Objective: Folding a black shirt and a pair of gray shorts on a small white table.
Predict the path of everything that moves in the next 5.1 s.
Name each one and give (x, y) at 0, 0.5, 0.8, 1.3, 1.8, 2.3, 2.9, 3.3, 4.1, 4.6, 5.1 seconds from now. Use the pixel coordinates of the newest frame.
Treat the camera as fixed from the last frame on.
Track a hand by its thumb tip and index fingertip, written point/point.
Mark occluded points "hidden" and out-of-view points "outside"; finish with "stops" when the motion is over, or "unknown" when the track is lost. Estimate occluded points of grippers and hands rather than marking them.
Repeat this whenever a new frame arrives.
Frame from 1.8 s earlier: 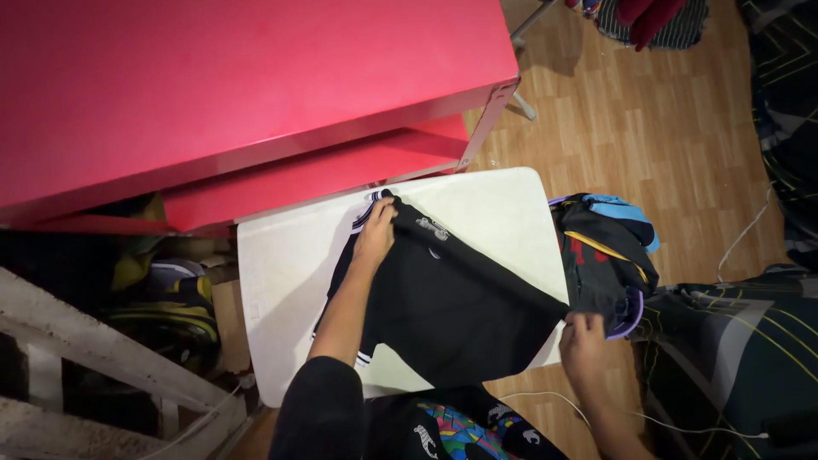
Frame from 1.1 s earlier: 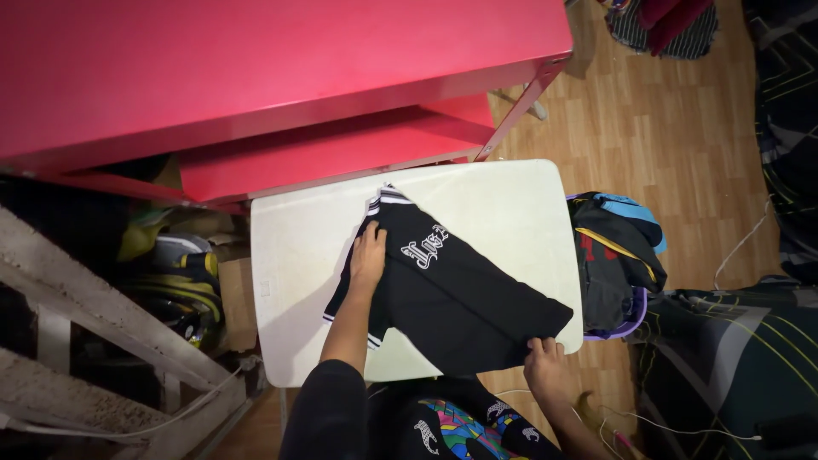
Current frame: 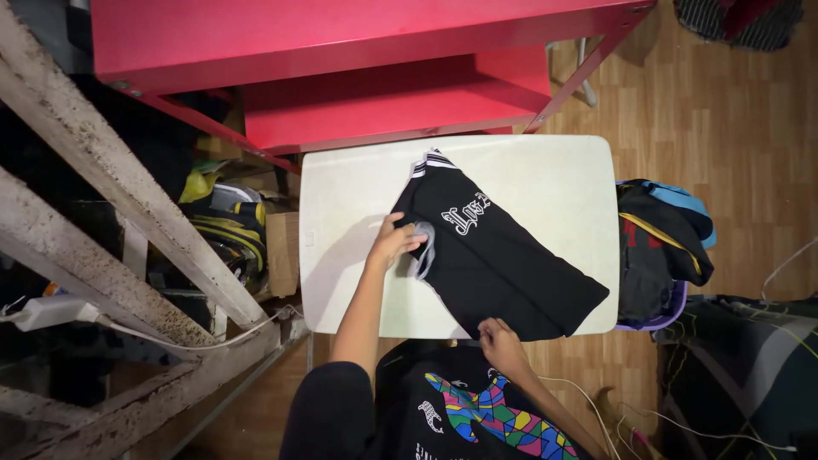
black shirt with white lettering and striped trim: (496, 262) (495, 260) (496, 262) (487, 261) (489, 256) (495, 255) (498, 254) (496, 251) (516, 262) (466, 215) (467, 215)
left hand: (414, 226)/(401, 216) (382, 251)/(400, 228) (386, 241)/(400, 230) (374, 238)/(383, 233) (374, 230)/(391, 223) (410, 196)/(413, 195) (426, 187)/(419, 181) (467, 210)/(458, 199) (502, 263)/(503, 242) (449, 253)/(441, 231) (461, 226)/(424, 202)
right hand: (482, 336)/(480, 330) (476, 348)/(496, 333) (481, 346)/(500, 335) (509, 344)/(511, 337) (540, 348)/(538, 339) (573, 317)/(571, 312) (581, 299)/(582, 301) (562, 288)/(591, 306) (588, 302)/(593, 299) (493, 213)/(493, 210) (493, 222)/(501, 192)

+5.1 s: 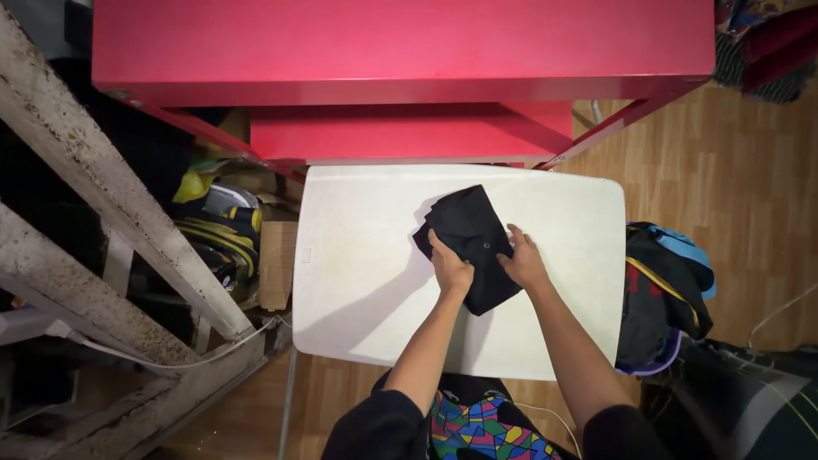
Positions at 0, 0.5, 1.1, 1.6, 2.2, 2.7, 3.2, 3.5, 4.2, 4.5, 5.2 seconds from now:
black shirt with white lettering and striped trim: (473, 247) (460, 252) (463, 253) (461, 250) (463, 285) (382, 282) outside outside outside outside hidden
gray garment with red lettering: (648, 319) (648, 319) (648, 319) (648, 319) (648, 319) (648, 319) (648, 319) (648, 319) (648, 319) (648, 319) (626, 302)
left hand: (467, 259)/(431, 230) (426, 261)/(416, 251) (427, 246)/(422, 239) (417, 229)/(399, 234) (459, 287)/(446, 286) (358, 295)/(327, 259) outside (154, 8)/outside (191, 37)/(167, 14) (444, 216)/(437, 192) (630, 318)/(632, 302)
right hand: (499, 256)/(509, 225) (487, 242)/(485, 241) (464, 210)/(469, 208) (484, 232)/(491, 233) (468, 302)/(473, 292) (410, 306)/(412, 265) outside (271, 75)/(277, 47) (532, 349)/(531, 348) (567, 346)/(559, 353) (622, 322)/(633, 322)

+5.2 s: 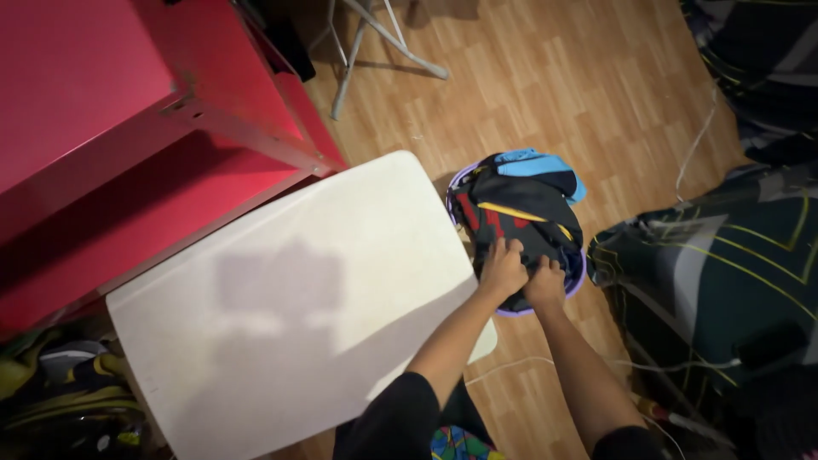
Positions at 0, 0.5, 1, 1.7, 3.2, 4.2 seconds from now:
gray garment with red lettering: (511, 253) (522, 259) (528, 253) (540, 447) (285, 375) outside
left hand: (521, 268)/(517, 251) (501, 236)/(485, 235) (510, 228)/(489, 228) (475, 384)/(482, 368) (301, 434)/(297, 428) outside
right hand: (527, 268)/(538, 262) (539, 258)/(553, 256) (557, 248)/(558, 248) (616, 371)/(637, 339) (357, 424)/(364, 397) outside

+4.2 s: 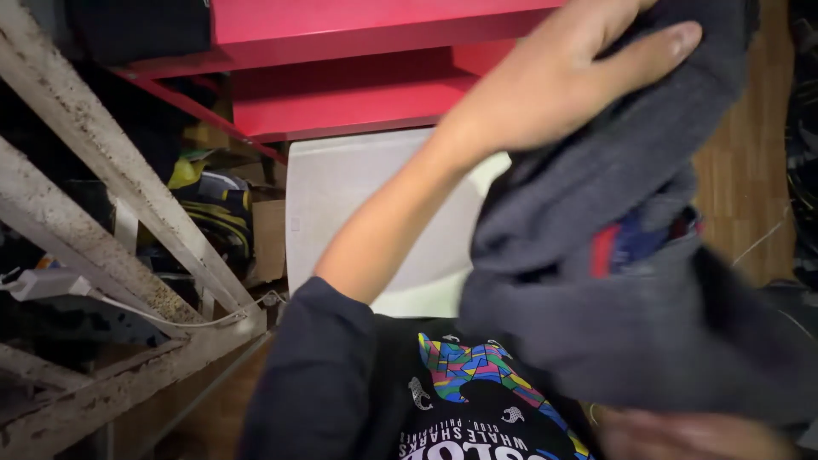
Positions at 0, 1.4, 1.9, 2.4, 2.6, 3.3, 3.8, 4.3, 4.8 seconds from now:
gray garment with red lettering: (620, 249) (437, 239) (417, 230) (425, 231) (414, 229) (380, 243) (377, 255) (405, 210) (411, 229)
left hand: (675, 40)/(702, 9) (363, 282)/(338, 280) (349, 273)/(341, 270) (355, 247)/(369, 251) (368, 270)/(363, 270) (339, 340)/(329, 352) (319, 382)/(354, 354) (338, 300)/(330, 286) (320, 265)/(305, 271)
right hand: (620, 414)/(653, 400) (359, 216)/(346, 200) (360, 189)/(369, 192) (378, 199)/(392, 197) (382, 190)/(372, 178) (487, 224)/(476, 243) unknown

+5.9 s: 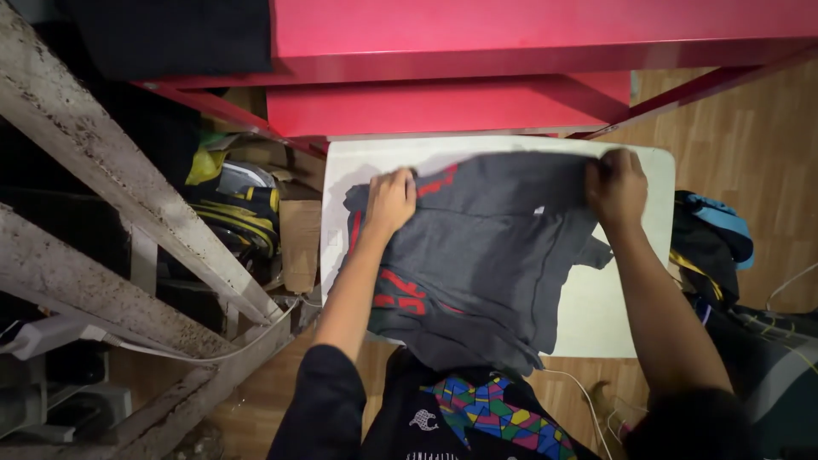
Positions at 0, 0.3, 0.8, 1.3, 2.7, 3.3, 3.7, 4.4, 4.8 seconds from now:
gray garment with red lettering: (476, 256) (472, 270) (482, 262) (477, 252) (455, 268) (464, 271) (460, 266) (464, 266) (453, 269)
left hand: (413, 186)/(408, 184) (419, 202)/(422, 192) (483, 169)/(488, 160) (393, 148)/(388, 138) (411, 216)/(398, 205) (386, 182)/(368, 160) (379, 234)/(370, 216) (388, 266)/(383, 260) (380, 335)/(369, 321)
right hand: (589, 169)/(608, 164) (580, 265)/(592, 255) (599, 254)/(609, 244) (599, 209)/(613, 193) (538, 258)/(561, 224) (378, 350)/(376, 339) (403, 340)/(394, 314) (451, 365)/(452, 345) (423, 359)/(426, 341)

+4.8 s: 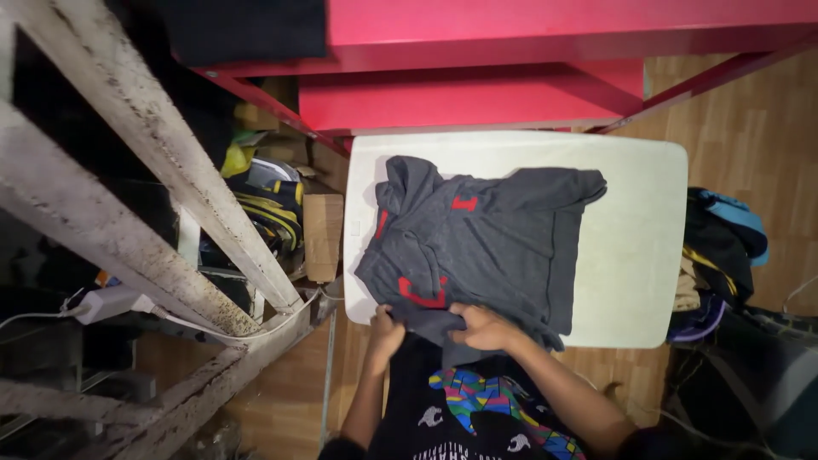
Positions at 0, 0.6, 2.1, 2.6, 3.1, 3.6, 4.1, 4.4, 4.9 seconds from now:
gray garment with red lettering: (473, 253) (471, 248) (477, 243) (481, 245) (477, 248) (493, 259) stops
left hand: (400, 317)/(389, 303) (407, 312)/(415, 313) (419, 272)/(395, 252) (382, 283)/(355, 271) (376, 277)/(373, 276) (382, 310)/(376, 310) (398, 332)/(383, 320) (423, 339)/(412, 330) (416, 333)/(409, 337)
right hand: (445, 335)/(446, 320) (454, 350)/(458, 316) (499, 222)/(500, 223) (556, 344)/(565, 332) (541, 338)/(543, 345) (619, 340)/(614, 342) (594, 348)/(594, 348) (599, 368)/(594, 363) (592, 359)/(588, 360)

